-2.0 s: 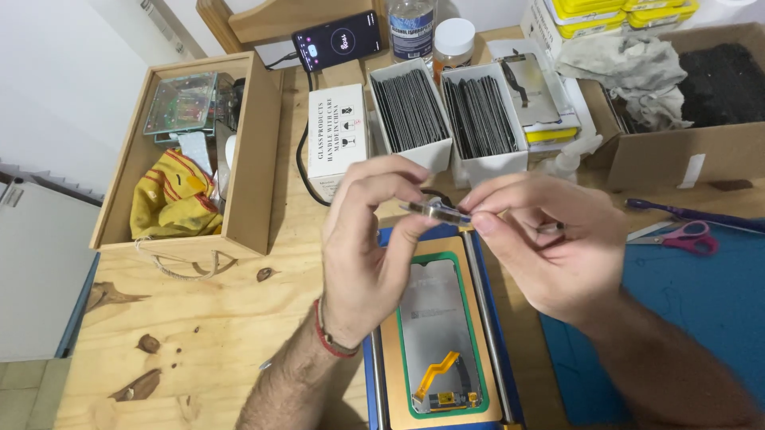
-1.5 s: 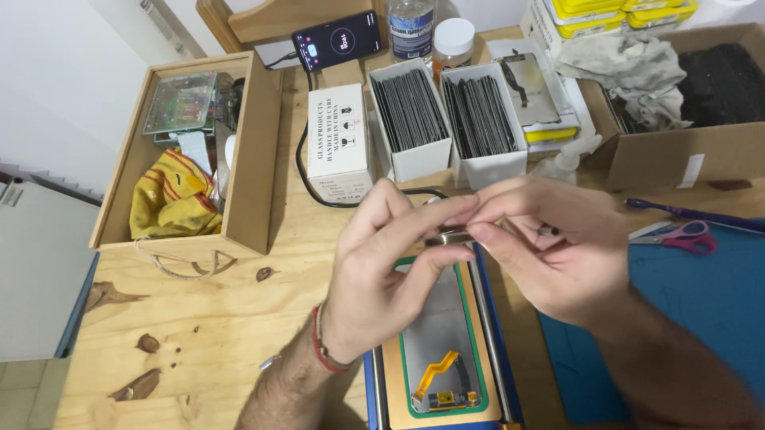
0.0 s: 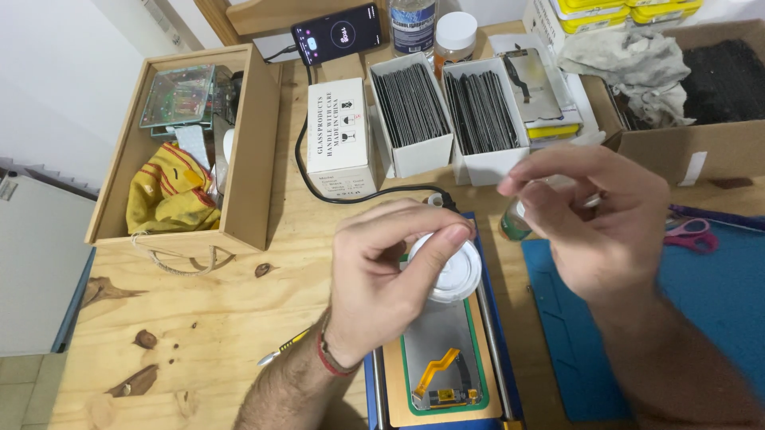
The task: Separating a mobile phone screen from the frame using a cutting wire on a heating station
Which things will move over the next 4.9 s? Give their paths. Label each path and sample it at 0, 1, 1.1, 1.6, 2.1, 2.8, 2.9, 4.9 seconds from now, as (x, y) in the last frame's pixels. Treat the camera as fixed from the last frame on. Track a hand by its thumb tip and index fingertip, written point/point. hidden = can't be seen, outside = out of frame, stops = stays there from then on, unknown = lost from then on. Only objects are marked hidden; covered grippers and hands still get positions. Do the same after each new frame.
clear round spool of cutting wire: (447, 269) (450, 258) (447, 254) hidden hidden hidden hidden outside
small silver metal wire handle: (589, 201) (577, 200) (566, 176) (516, 217) (498, 228) (516, 204) (508, 198) (546, 373)
left hand: (467, 229)/(467, 234) (446, 228)/(461, 228) (447, 229)/(451, 222) (436, 244)/(446, 219) (421, 264)/(445, 219) (415, 234)/(424, 204) (395, 233)/(413, 197) outside
right hand: (521, 191)/(514, 178) (505, 224)/(502, 204) (533, 193)/(503, 158) (516, 204)/(492, 203) (498, 230)/(490, 216) (536, 200)/(546, 182) (531, 191)/(531, 174) (564, 357)/(563, 351)

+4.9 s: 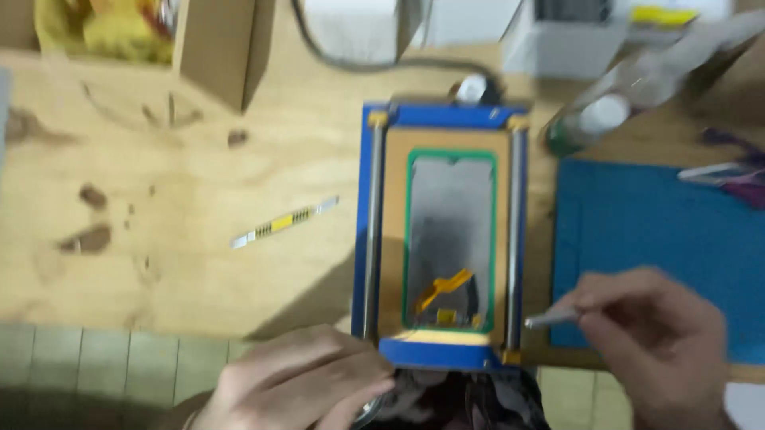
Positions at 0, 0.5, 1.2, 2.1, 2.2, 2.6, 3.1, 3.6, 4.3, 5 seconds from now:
clear round spool of cutting wire: (368, 408) hidden hidden hidden hidden (424, 358) (439, 351) (427, 359) (410, 371) (364, 351)
small silver metal wire handle: (552, 318) (494, 338) (477, 336) (478, 335) (479, 335) (487, 327) (507, 324) (512, 319) (496, 329) (543, 296)
left hand: (389, 381)/(390, 385) (426, 371)/(420, 336) (413, 372)/(424, 335) (427, 375)/(443, 331) (428, 378)/(444, 330) (461, 362)/(436, 287) (474, 368)/(432, 291) (461, 355)/(452, 322) (461, 352)/(478, 340) (396, 326)/(418, 344)
right hand: (580, 305)/(580, 298) (515, 328)/(513, 323) (501, 335)/(499, 320) (505, 337)/(501, 320) (503, 336)/(501, 319) (512, 332)/(504, 314) (532, 333)/(528, 316) (537, 332)/(534, 313) (520, 335)/(515, 318) (571, 295)/(564, 287)

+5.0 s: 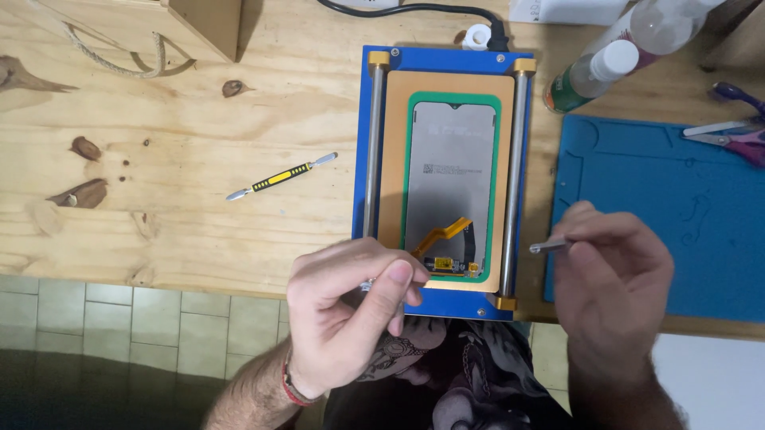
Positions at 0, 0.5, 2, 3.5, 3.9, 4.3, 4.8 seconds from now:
clear round spool of cutting wire: (369, 287) (364, 286) (403, 285) (409, 296) (430, 291) (423, 308) (433, 283)
small silver metal wire handle: (550, 246) (585, 244) (533, 260) (492, 277) (490, 274) (502, 296) (512, 307)
left hand: (402, 262)/(423, 283) (368, 247)/(397, 264) (468, 273)/(468, 276) (460, 278)/(483, 263) (489, 286)/(505, 253) (501, 304)/(513, 286) (510, 309)/(523, 290)
right hand: (578, 244)/(571, 236) (606, 254)/(604, 244) (446, 249)/(445, 253) (509, 282)/(501, 262) (515, 283)/(496, 266) (550, 272)/(532, 263) (521, 296)/(518, 286)

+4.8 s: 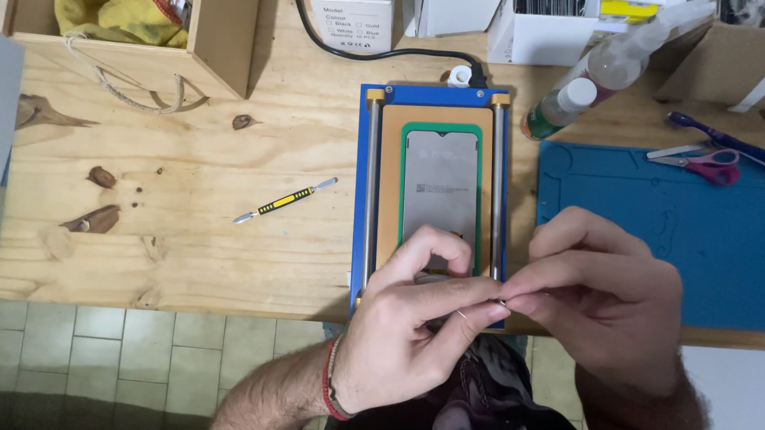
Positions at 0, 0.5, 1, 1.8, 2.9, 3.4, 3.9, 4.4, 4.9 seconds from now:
clear round spool of cutting wire: (430, 284) (418, 273) (368, 260) (406, 252) hidden hidden (430, 269) (431, 270) (430, 275)
small silver metal wire handle: (500, 302) (481, 285) (412, 245) (455, 235) (464, 227) (463, 226) (488, 247) (497, 254) (494, 255)
left hand: (497, 304)/(509, 288) (475, 289)/(486, 276) (413, 248)/(413, 227) (463, 239)/(454, 224) (481, 247)/(473, 229) (474, 250)/(476, 221) (470, 248)/(473, 235) (500, 257)/(484, 237) (485, 251)/(480, 245)
right hand: (507, 294)/(505, 287) (583, 237)/(605, 210) (548, 210)/(554, 197) (531, 245)/(540, 246) (481, 240)/(491, 242) (488, 220)/(488, 227) (490, 247)/(492, 244) (504, 256)/(510, 250) (499, 261)/(507, 256)

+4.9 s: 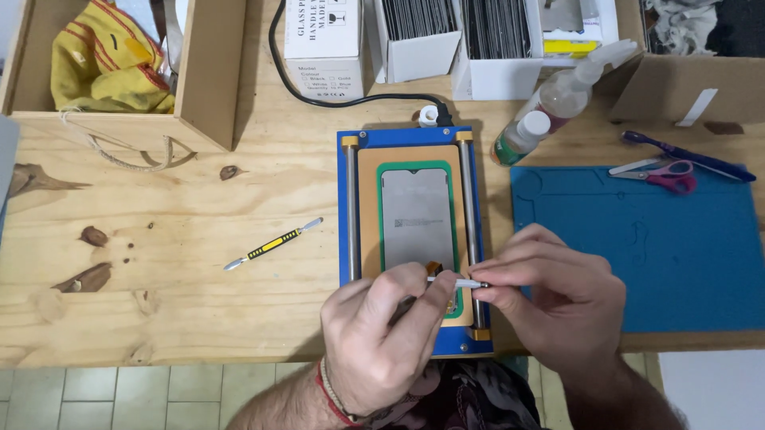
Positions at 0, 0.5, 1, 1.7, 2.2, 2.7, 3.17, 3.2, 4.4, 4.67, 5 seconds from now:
clear round spool of cutting wire: (402, 306) (398, 291) (395, 288) (399, 296) (402, 295) (404, 291) (406, 287) (406, 287) (409, 281) stops
small silver metal wire handle: (460, 282) (465, 287) (470, 288) (474, 288) (474, 287) (478, 289) (484, 292) (484, 292) (488, 282) (493, 295) (489, 286)
left hand: (451, 278)/(445, 274) (459, 290)/(453, 272) (458, 290)/(452, 278) (467, 294)/(452, 273) (471, 291)/(456, 279) (459, 286)/(454, 288) (465, 293)/(460, 281) (466, 294)/(460, 286) (464, 302)/(458, 281) (464, 301)/(473, 281) (472, 293)/(464, 279)
right hand: (466, 287)/(474, 281) (475, 289)/(476, 281) (480, 289)/(483, 282) (482, 288)/(486, 279) (485, 288)/(485, 280) (482, 289)/(488, 281) (488, 293)/(494, 284) (489, 295)/(494, 283) (503, 283)/(501, 278) (504, 301)/(507, 292) (504, 288)/(502, 280)

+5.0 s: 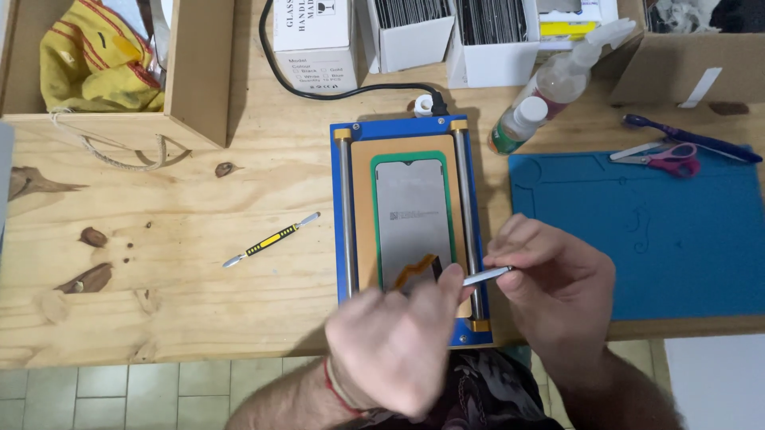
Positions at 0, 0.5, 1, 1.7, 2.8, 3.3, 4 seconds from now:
clear round spool of cutting wire: (405, 272) (404, 272) (402, 273) (401, 275) hidden (393, 307) (374, 307)
small silver metal wire handle: (486, 276) (484, 282) (484, 266) (479, 284) (485, 289) (523, 268) (602, 234)
left hand: (469, 284)/(461, 269) (459, 289)/(462, 288) (462, 286)/(445, 265) (457, 288)/(465, 283) (470, 298)/(449, 282) (445, 313)/(434, 264) (399, 318)/(380, 245)
right hand: (501, 278)/(500, 270) (501, 284)/(497, 280) (504, 260)/(503, 261) (495, 290)/(493, 281) (510, 288)/(502, 283) (558, 262)/(536, 260) (628, 209)/(608, 209)

